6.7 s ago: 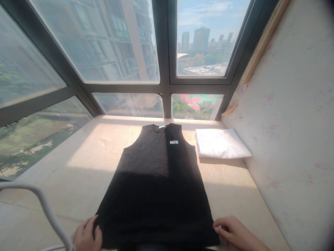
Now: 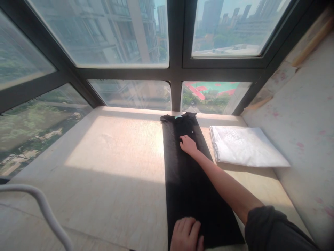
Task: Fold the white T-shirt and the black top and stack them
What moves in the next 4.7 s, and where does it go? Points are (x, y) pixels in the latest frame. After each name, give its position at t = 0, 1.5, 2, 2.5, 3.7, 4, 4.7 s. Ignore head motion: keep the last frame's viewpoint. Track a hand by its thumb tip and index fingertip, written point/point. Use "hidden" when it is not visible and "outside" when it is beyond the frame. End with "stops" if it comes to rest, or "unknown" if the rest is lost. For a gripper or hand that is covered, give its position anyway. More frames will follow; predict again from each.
black sleeveless top: (192, 178) (192, 171) (189, 170) (190, 177) (195, 189) stops
right hand: (181, 142)/(180, 139) (189, 114)/(192, 114) (187, 119)/(188, 117) (190, 146)/(187, 139) outside/(219, 250) outside outside/(224, 250)

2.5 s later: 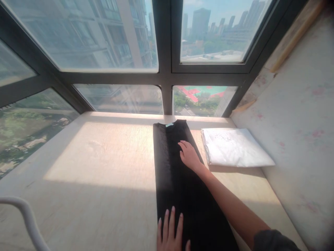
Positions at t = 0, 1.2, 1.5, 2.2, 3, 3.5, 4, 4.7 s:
black sleeveless top: (183, 183) (188, 196) (189, 197) (190, 197) (190, 197) (193, 214) (201, 238) (186, 191)
left hand: (180, 236)/(183, 214) outside outside outside outside outside unknown
right hand: (182, 151)/(179, 143) outside outside outside outside outside outside (208, 172)/(203, 162)

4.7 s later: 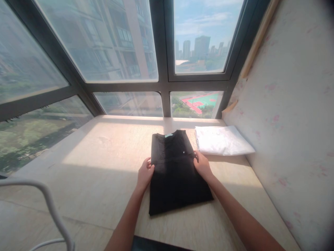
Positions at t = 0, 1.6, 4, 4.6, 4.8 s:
black sleeveless top: (176, 174) (177, 191) (180, 206) (177, 185) (176, 185)
left hand: (154, 165)/(152, 158) (174, 203)/(173, 186) (143, 219)/(142, 213) (152, 170)/(147, 163) (151, 172)/(147, 167)
right hand: (196, 159)/(193, 152) (191, 196)/(189, 180) (227, 206)/(221, 201) (197, 161)/(196, 155) (199, 161)/(199, 160)

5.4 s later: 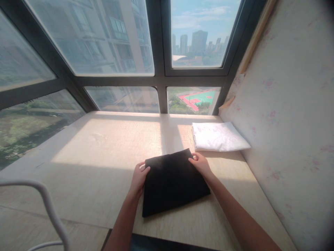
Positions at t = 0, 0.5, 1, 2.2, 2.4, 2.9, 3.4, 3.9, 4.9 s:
black sleeveless top: (173, 181) (172, 182) (173, 182) (174, 193) (174, 194) (178, 197) (188, 204) (189, 204) (220, 131)
left hand: (151, 166)/(146, 163) (150, 168)/(148, 164) (149, 172)/(143, 166) (146, 199)/(142, 191) (147, 198)/(144, 193) (152, 194)/(146, 197) (164, 199)/(159, 200) (165, 196)/(161, 193) (195, 128)/(193, 124)
right hand: (190, 159)/(191, 157) (191, 160)/(189, 154) (194, 164)/(193, 159) (204, 194)/(203, 188) (204, 195)/(204, 195) (207, 200)/(206, 201) (221, 208)/(220, 208) (216, 192)/(218, 196) (249, 125)/(243, 119)

